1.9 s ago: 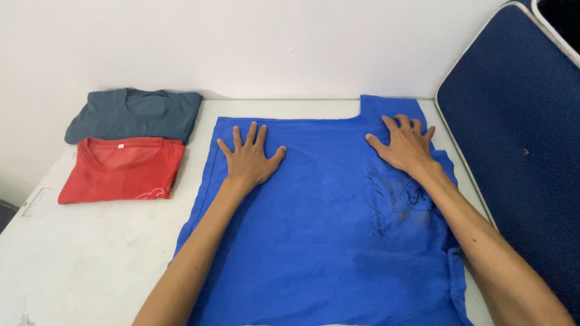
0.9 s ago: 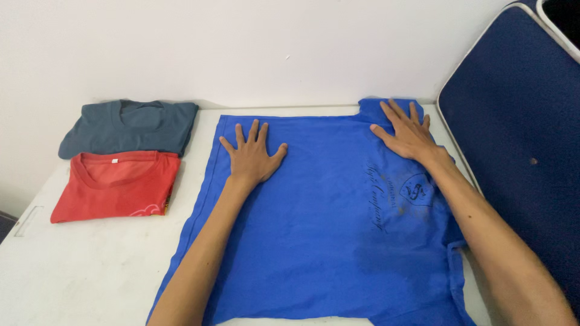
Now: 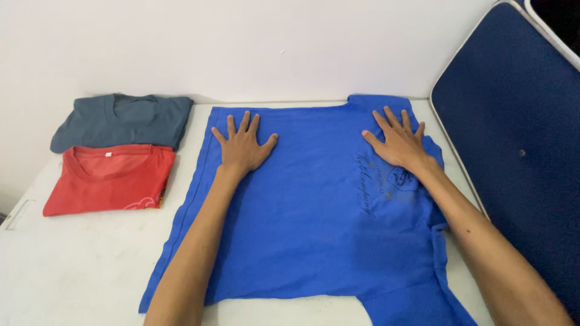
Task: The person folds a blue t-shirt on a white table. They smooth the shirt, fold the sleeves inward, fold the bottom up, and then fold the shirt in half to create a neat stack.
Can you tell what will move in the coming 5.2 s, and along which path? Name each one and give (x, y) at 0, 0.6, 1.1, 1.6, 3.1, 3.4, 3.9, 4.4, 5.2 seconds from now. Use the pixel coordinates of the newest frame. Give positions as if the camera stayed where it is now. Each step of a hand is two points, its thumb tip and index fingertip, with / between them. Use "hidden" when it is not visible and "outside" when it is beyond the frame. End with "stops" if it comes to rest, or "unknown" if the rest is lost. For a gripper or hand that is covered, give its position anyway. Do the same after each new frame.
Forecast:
bright blue t-shirt: (315, 195) (317, 190) (312, 188) (312, 190) (314, 182) (318, 188) (325, 192) (317, 191) (318, 185)
left hand: (277, 138)/(254, 115) (279, 136)/(256, 114) (277, 133)/(255, 113) (276, 147)/(251, 121) (294, 144)/(281, 127) (300, 168)/(286, 140) (262, 173)/(248, 152) (279, 181)/(263, 153) (287, 171)/(262, 145)
right hand: (365, 136)/(377, 113) (366, 133)/(385, 113) (367, 133)/(377, 110) (388, 138)/(395, 121) (375, 138)/(385, 117) (365, 164)/(370, 141) (389, 178)/(399, 155) (408, 201)/(422, 172) (379, 183)/(391, 155)

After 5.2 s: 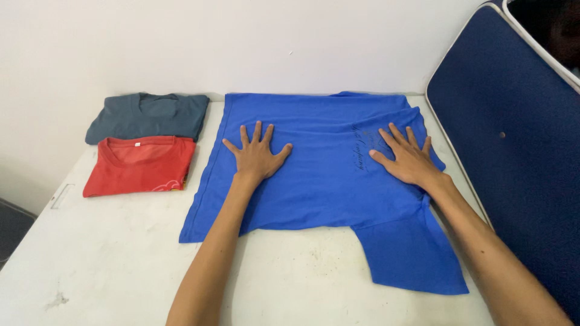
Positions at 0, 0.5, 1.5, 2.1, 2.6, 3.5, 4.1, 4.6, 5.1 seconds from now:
left hand: (291, 147)/(269, 127) (315, 175)/(298, 152) (337, 217)/(337, 212) (332, 213)/(337, 202) (236, 221)/(242, 212) (265, 168)/(247, 144) (268, 159)/(251, 135) (269, 161)/(250, 133) (273, 162)/(249, 134)
right hand: (372, 155)/(383, 132) (360, 170)/(369, 145) (361, 233)/(372, 223) (372, 206)/(375, 208) (372, 201)/(381, 210) (401, 187)/(416, 161) (363, 152)/(369, 131) (376, 134)/(381, 116) (390, 118)/(407, 107)

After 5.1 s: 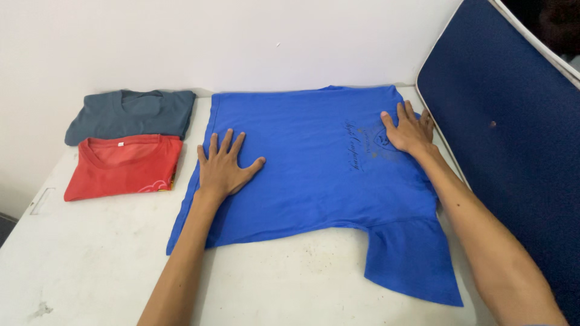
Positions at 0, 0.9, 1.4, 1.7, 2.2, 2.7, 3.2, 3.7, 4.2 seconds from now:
left hand: (264, 162)/(238, 133) (259, 157)/(248, 137) (271, 158)/(256, 133) (270, 155)/(254, 131) (270, 157)/(255, 133) (271, 156)/(255, 132) (269, 157)/(254, 133) (269, 158)/(254, 134) (259, 159)/(244, 136)
right hand: (383, 115)/(401, 103) (367, 127)/(381, 108) (385, 140)/(391, 126) (437, 148)/(438, 133) (428, 157)/(432, 137) (439, 159)/(435, 139) (432, 165)/(429, 148) (433, 166)/(430, 154) (383, 176)/(389, 153)

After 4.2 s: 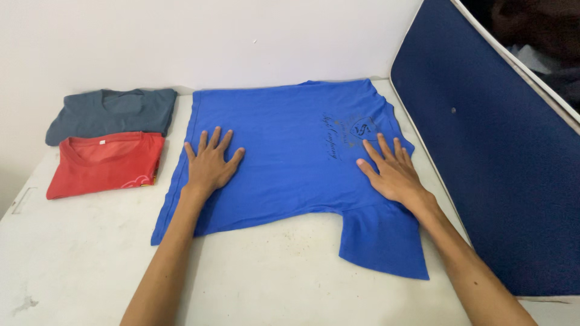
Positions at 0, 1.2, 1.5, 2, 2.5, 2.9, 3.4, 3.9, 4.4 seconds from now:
bright blue t-shirt: (294, 152) (294, 152) (294, 152) (294, 152) (300, 148) (299, 148) (301, 145) stops
left hand: (242, 152)/(227, 130) (220, 170)/(207, 150) (248, 180)/(240, 158) (269, 200)/(263, 168) (299, 219)/(299, 207) (229, 201)/(232, 187) (189, 169)/(193, 172) (196, 153)/(198, 158) (197, 155)/(196, 164)
right hand: (358, 163)/(364, 141) (356, 159)/(367, 138) (361, 159)/(371, 137) (347, 171)/(350, 149) (329, 210)/(329, 198) (337, 201)/(336, 193) (341, 210)/(337, 195) (378, 211)/(375, 192) (379, 158)/(386, 139)

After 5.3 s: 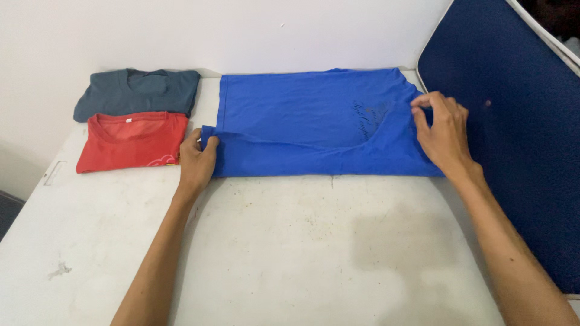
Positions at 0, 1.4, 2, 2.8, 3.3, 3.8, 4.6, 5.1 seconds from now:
left hand: (215, 138)/(217, 139) (211, 129)/(215, 133) (226, 144)/(227, 129) (219, 150)/(221, 128) (222, 147)/(217, 125) (220, 150)/(215, 130) (225, 147)/(217, 131) (228, 149)/(215, 132)
right hand: (414, 113)/(415, 106) (419, 125)/(419, 108) (414, 131)/(416, 108) (410, 143)/(414, 104) (406, 142)/(416, 104) (413, 148)/(418, 120) (410, 137)/(413, 109) (409, 140)/(417, 116)

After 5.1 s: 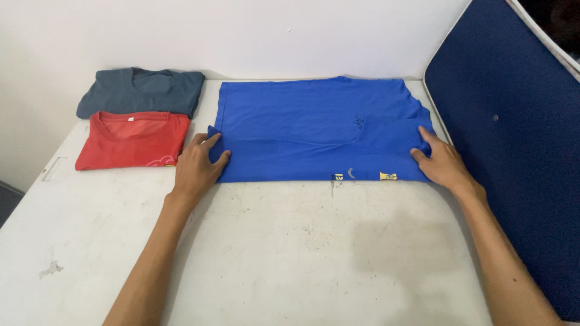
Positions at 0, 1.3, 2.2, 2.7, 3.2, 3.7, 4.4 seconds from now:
left hand: (228, 152)/(216, 135) (288, 180)/(285, 153) (260, 163)/(246, 137) (258, 168)/(248, 144) (328, 151)/(331, 146) (325, 145)/(311, 144) (246, 136)/(225, 137)
right hand: (413, 151)/(422, 127) (315, 194)/(311, 166) (377, 181)/(382, 154) (392, 177)/(422, 150) (419, 158)/(423, 143) (420, 155)/(422, 137) (415, 159)/(425, 145)

